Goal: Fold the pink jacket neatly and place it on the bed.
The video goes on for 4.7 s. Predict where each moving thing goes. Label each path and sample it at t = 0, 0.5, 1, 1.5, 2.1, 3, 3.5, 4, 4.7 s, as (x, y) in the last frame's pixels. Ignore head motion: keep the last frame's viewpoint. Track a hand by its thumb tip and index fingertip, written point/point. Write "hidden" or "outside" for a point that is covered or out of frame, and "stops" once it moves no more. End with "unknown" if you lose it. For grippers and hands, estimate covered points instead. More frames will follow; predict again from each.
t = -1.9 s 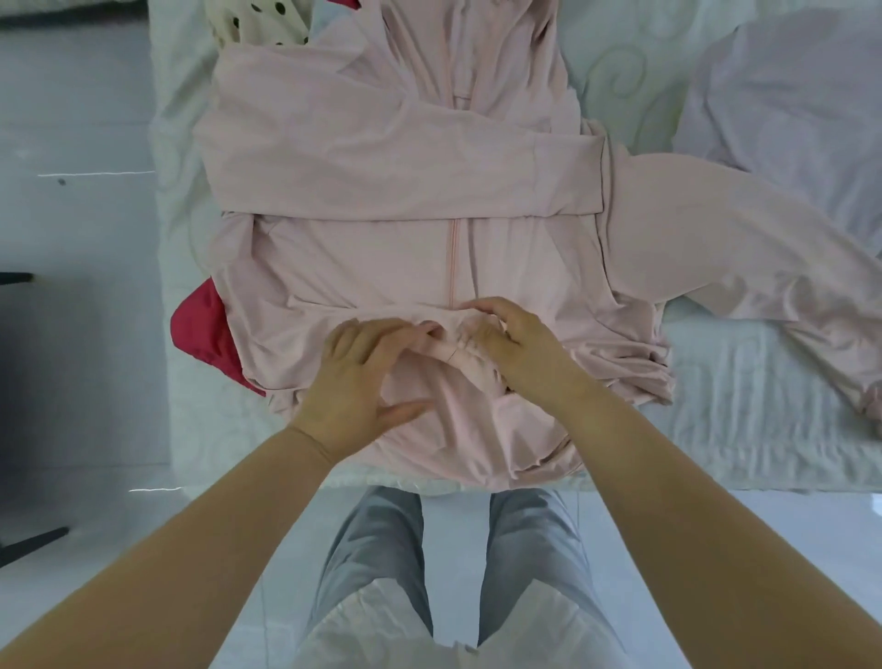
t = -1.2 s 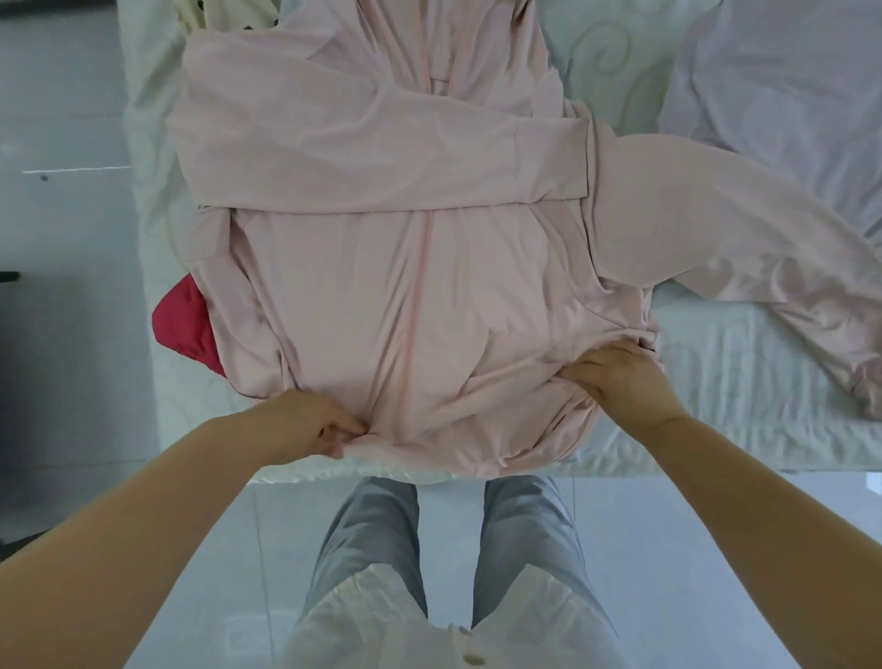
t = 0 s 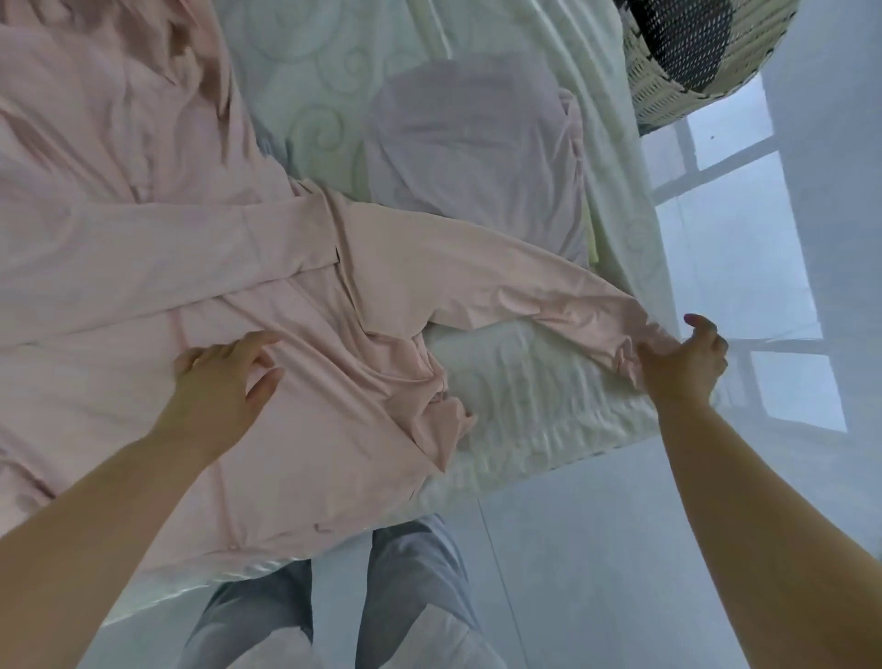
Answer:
pink hooded jacket: (186, 310) (206, 301) (106, 291) (68, 333) (127, 332) (117, 289) (131, 269) (14, 231) (125, 360)
left hand: (278, 364)/(275, 339) (450, 346)/(454, 312) (350, 301)/(328, 246) outside outside outside (19, 205)/(16, 165) outside (88, 381)/(68, 299)
right hand: (637, 341)/(688, 319) (663, 336)/(669, 352) (311, 327)/(289, 313) (256, 295)/(241, 262) (274, 284)/(303, 274) (194, 139)/(240, 105) outside outside (195, 360)/(195, 302)

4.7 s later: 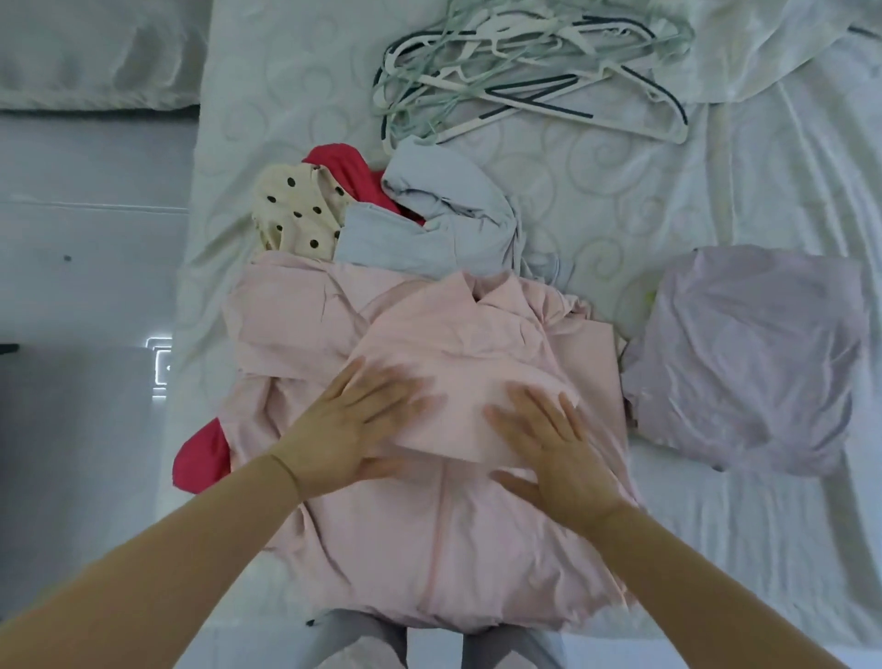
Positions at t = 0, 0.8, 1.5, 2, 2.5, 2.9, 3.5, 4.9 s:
pink hooded jacket: (441, 441) (444, 434) (439, 435) (434, 458) (436, 507) (433, 497) (447, 363) (434, 351)
left hand: (412, 452)/(433, 387) (418, 440)/(433, 394) (280, 533)/(238, 493) (268, 568)/(259, 598) (164, 597)/(181, 612) (182, 493)/(179, 525) (221, 268)/(230, 263) (286, 229)/(278, 226)
right hand: (491, 457)/(489, 397) (478, 453)/(478, 410) (605, 549)/(630, 524) (610, 609)/(630, 617) (677, 602)/(669, 601) (678, 605)/(676, 551) (680, 318)/(670, 324) (565, 278)/(584, 262)

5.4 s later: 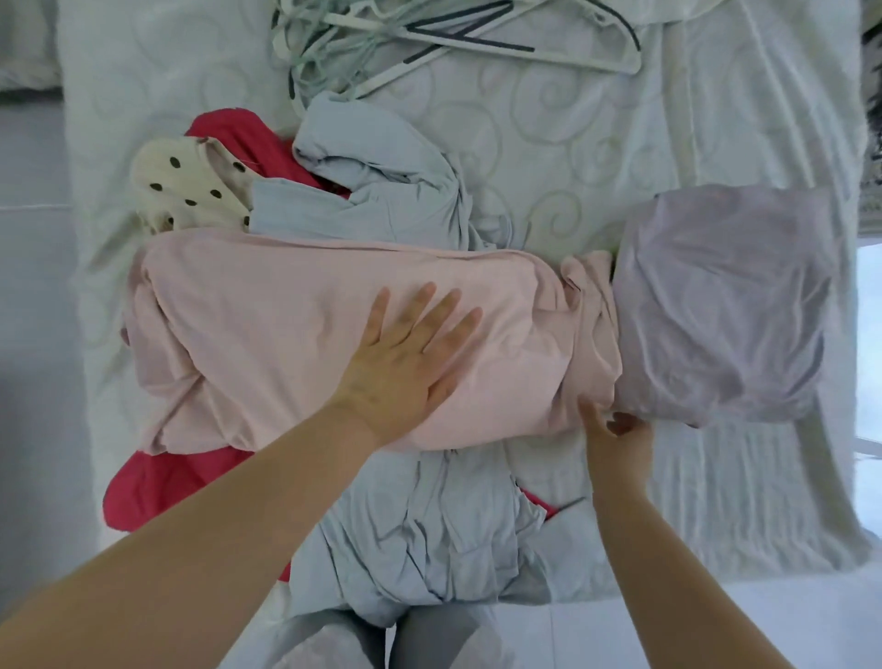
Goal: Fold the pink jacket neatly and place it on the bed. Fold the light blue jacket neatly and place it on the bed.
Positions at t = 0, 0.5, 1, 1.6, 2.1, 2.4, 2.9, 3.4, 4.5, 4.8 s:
pink hooded jacket: (372, 338) (373, 337) (312, 347) (313, 327) (280, 344) (291, 344) (278, 346) (273, 384) (708, 304) (726, 298)
left hand: (458, 366)/(466, 310) (466, 326)/(461, 282) (210, 350)/(194, 341) (239, 311)/(212, 320) (167, 360)/(151, 327) (179, 328)/(136, 305) (138, 333)/(147, 359) (92, 364)/(100, 416) (671, 266)/(643, 272) (797, 304)/(793, 229)
right hand: (582, 398)/(600, 416) (572, 362)/(588, 365) (161, 487)/(125, 446) (294, 400)/(283, 347) (179, 468)/(186, 395) (277, 394)/(305, 315) (270, 372)/(348, 324) (281, 447)/(326, 377) (836, 323)/(870, 272) (807, 325)/(821, 240)

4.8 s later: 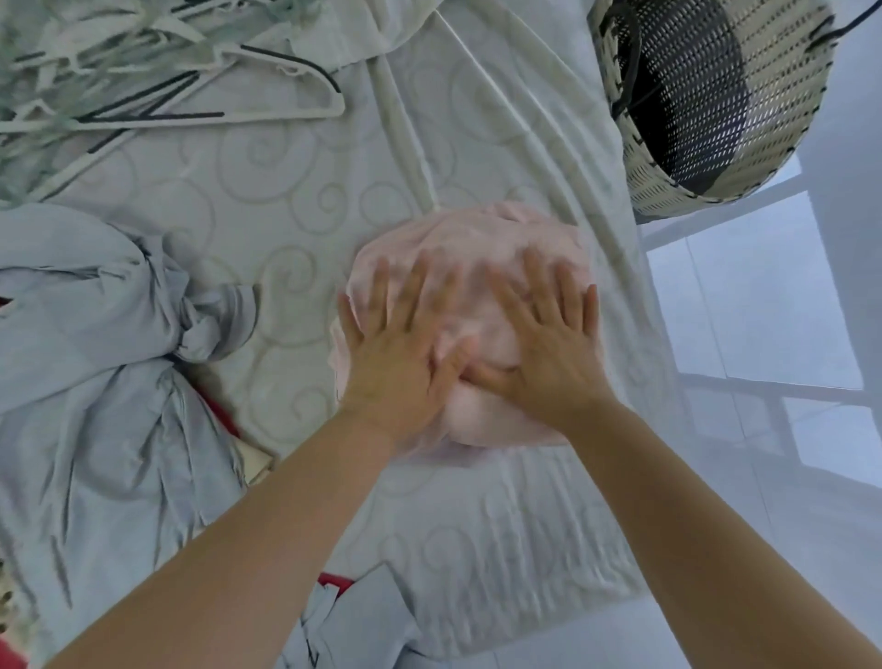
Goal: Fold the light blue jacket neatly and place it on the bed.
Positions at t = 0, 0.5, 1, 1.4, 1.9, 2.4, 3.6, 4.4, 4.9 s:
light blue hooded jacket: (96, 407) (96, 407) (96, 407) (96, 407) (41, 464) outside hidden hidden outside
left hand: (463, 337)/(445, 259) (468, 352)/(441, 278) (79, 479)/(37, 406) outside outside outside unknown
right hand: (456, 363)/(496, 259) (454, 368)/(492, 269) (194, 450)/(257, 342) (71, 346)/(99, 260) (81, 293)/(77, 262) outside unknown

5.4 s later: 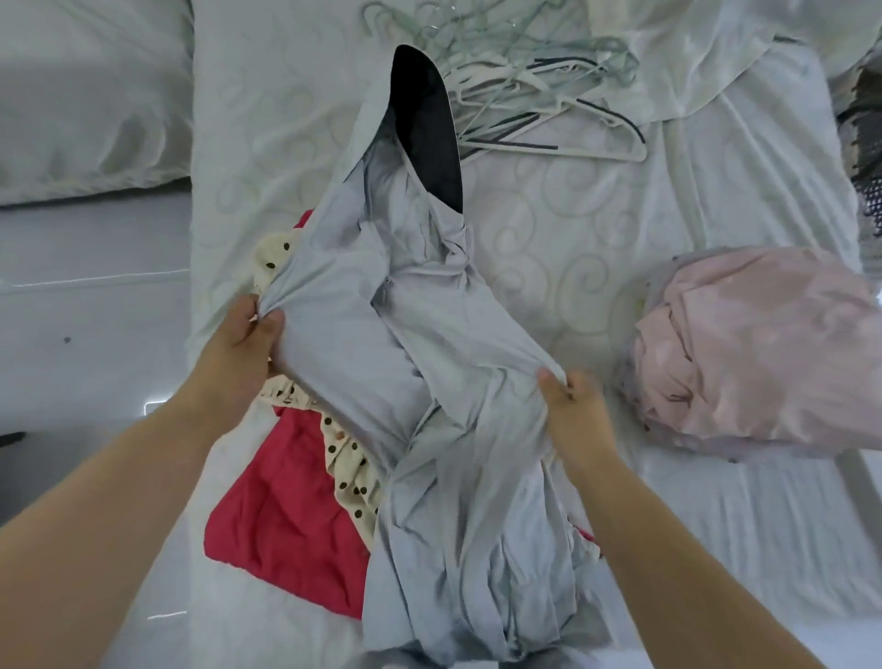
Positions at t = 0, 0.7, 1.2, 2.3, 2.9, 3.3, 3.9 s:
light blue hooded jacket: (434, 386) (467, 396) (473, 388) (472, 403) (473, 407) (494, 445) (473, 416)
left hand: (277, 307)/(288, 309) (306, 324)/(284, 277) (446, 502)/(404, 447) (483, 514)/(476, 483) (453, 500)/(454, 499) (426, 564)/(430, 585) (468, 634)/(471, 528)
right hand: (541, 370)/(560, 396) (630, 375)/(628, 371) (598, 517)/(609, 534) (598, 534)/(594, 551) (615, 564)/(610, 571) (709, 529)/(704, 531) (654, 534)/(673, 557)

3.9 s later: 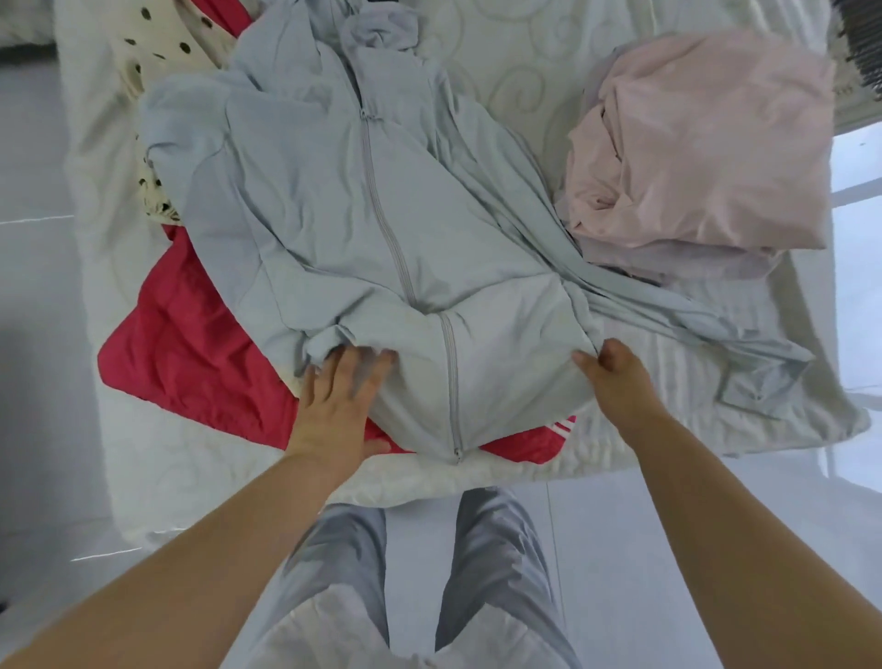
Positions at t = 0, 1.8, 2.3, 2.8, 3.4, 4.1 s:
light blue hooded jacket: (393, 241) (322, 194) (390, 216) (388, 197) (230, 149) (262, 141)
left hand: (387, 452)/(387, 348) (190, 181)/(198, 181) (323, 246)/(288, 241) (226, 137)/(239, 139) outside (139, 135)/(139, 128)
right hand: (576, 351)/(593, 369) (469, 266)/(461, 278) (566, 287)/(550, 285) (493, 355)/(489, 315) (47, 203)/(131, 112) (306, 77)/(249, 37)

